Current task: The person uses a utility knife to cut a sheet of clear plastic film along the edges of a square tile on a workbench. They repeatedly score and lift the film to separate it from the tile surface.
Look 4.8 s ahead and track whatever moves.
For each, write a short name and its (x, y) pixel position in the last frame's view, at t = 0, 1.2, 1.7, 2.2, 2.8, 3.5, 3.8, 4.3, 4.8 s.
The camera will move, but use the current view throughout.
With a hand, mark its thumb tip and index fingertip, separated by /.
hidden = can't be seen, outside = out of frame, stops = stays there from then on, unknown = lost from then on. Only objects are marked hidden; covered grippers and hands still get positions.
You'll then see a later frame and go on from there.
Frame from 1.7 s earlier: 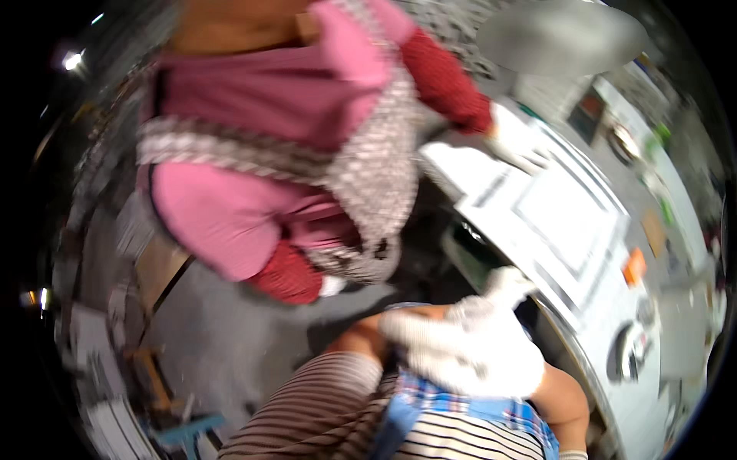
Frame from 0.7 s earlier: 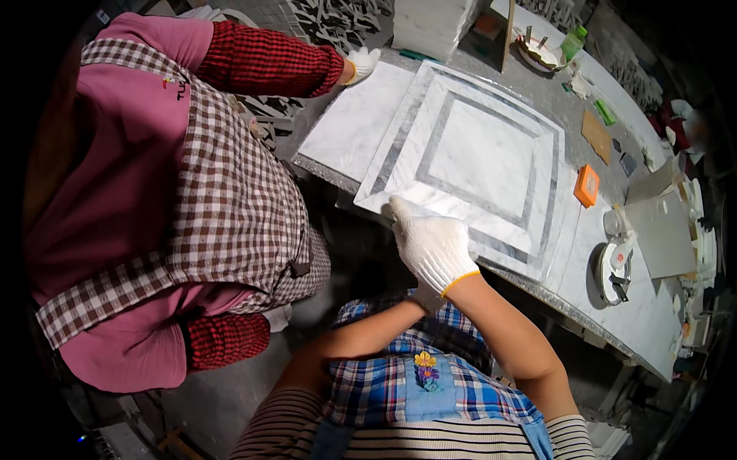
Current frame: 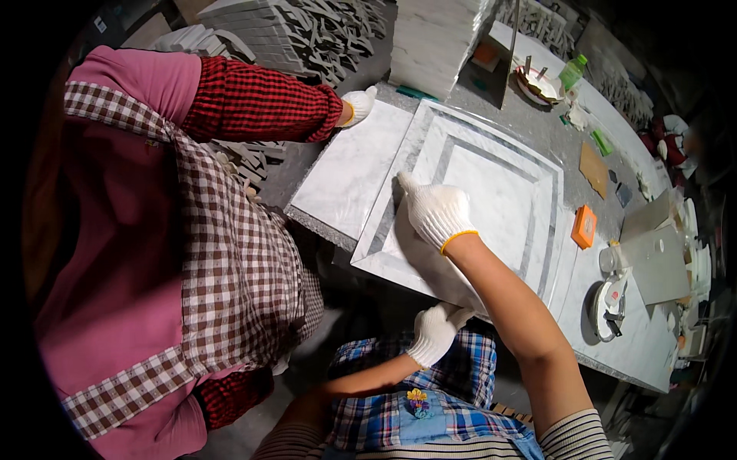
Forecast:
square white marble tile with grey borders: (481, 201) (473, 202) (471, 201) (471, 200) (470, 195) (466, 192) (467, 192) (466, 192) (458, 194)
left hand: (464, 312)/(461, 305) (465, 310)/(459, 317) (462, 304)/(459, 308) (465, 302)/(458, 306) (462, 297)/(454, 306) (460, 293)/(453, 306) (462, 293)/(454, 307) (466, 299)/(456, 316) (458, 297)/(450, 310)
right hand: (415, 196)/(404, 177) (471, 211)/(470, 189) (488, 330)/(491, 310) (519, 330)/(521, 316) (567, 304)/(576, 289) stops

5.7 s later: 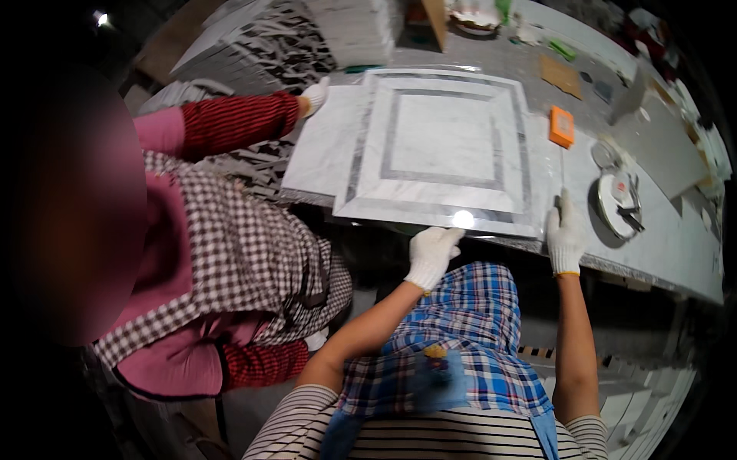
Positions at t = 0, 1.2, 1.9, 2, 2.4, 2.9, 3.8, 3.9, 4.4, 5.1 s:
right hand: (556, 210)/(564, 189) (545, 229)/(545, 217) (576, 213)/(577, 200) stops

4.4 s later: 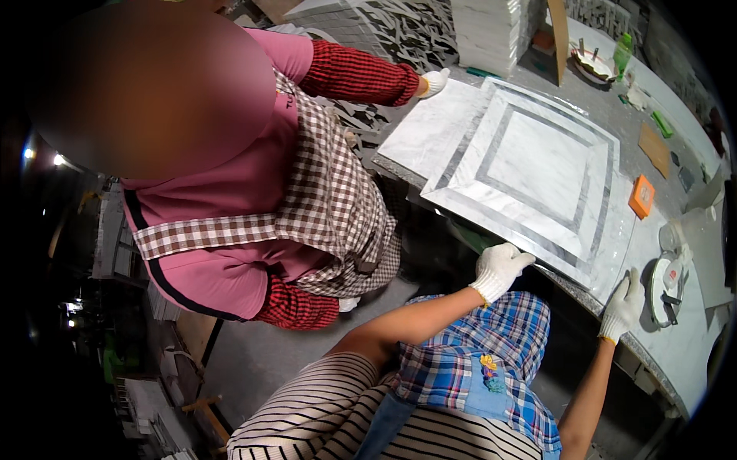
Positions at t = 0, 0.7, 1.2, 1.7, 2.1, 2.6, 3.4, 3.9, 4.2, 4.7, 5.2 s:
left hand: (531, 258)/(516, 269) (531, 258)/(516, 271) (532, 257)/(517, 272) (532, 257)/(517, 270) (532, 257)/(517, 270) (532, 254)/(517, 270) (532, 257)/(518, 272) (529, 259)/(518, 267) (526, 264)/(513, 274) (479, 213)/(480, 233) (436, 173)/(425, 203)

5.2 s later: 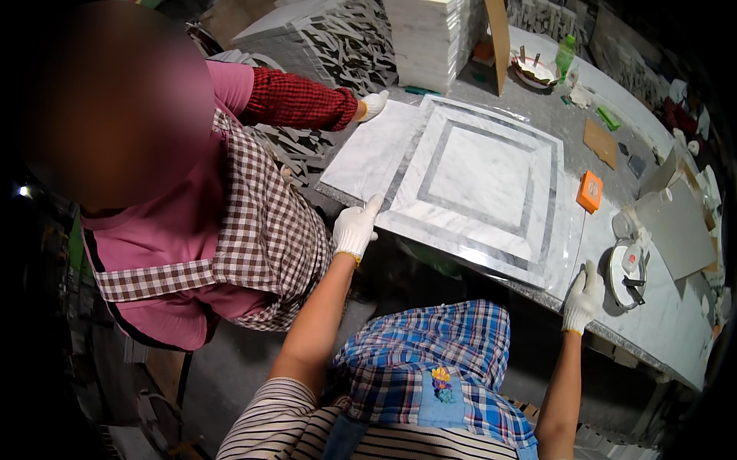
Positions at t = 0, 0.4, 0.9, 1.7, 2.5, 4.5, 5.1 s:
left hand: (377, 196)/(369, 227) (375, 200)/(371, 219) (370, 198)/(363, 220) (456, 259)/(460, 271) (457, 261)/(454, 271) (461, 243)/(453, 265) (470, 258)/(452, 269)

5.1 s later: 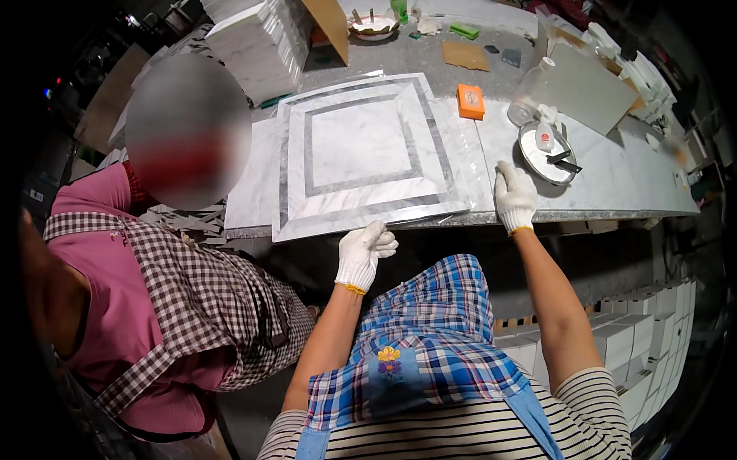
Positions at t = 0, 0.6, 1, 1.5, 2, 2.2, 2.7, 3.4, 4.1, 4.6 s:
left hand: (383, 222)/(371, 241) (381, 209)/(374, 226) (380, 206)/(375, 223) (384, 212)/(376, 229) (384, 212)/(378, 228) (384, 212)/(380, 228) (383, 212)/(381, 229) (383, 216)/(382, 228) (382, 216)/(381, 229) (380, 217)/(386, 226)

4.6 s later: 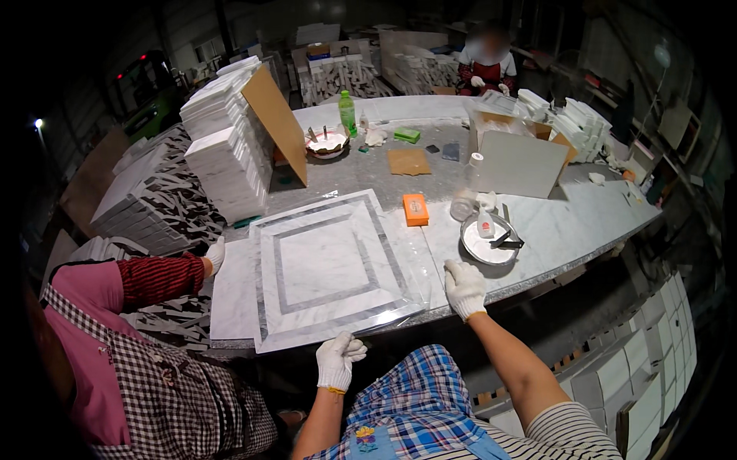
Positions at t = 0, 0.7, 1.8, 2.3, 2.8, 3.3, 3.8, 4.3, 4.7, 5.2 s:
square white marble tile with grey borders: (324, 263) (323, 263) (322, 262) (323, 263) (322, 262) (321, 263) (322, 263) (323, 263) (317, 268) (309, 273)
right hand: (449, 272)/(448, 264) (449, 272)/(448, 265) (449, 272)/(448, 265) (450, 272)/(449, 266) (450, 272)/(450, 266) (450, 272)/(449, 265) (450, 273)/(450, 267) (450, 272)/(450, 266) (457, 274)/(454, 264) (461, 265)/(461, 255)

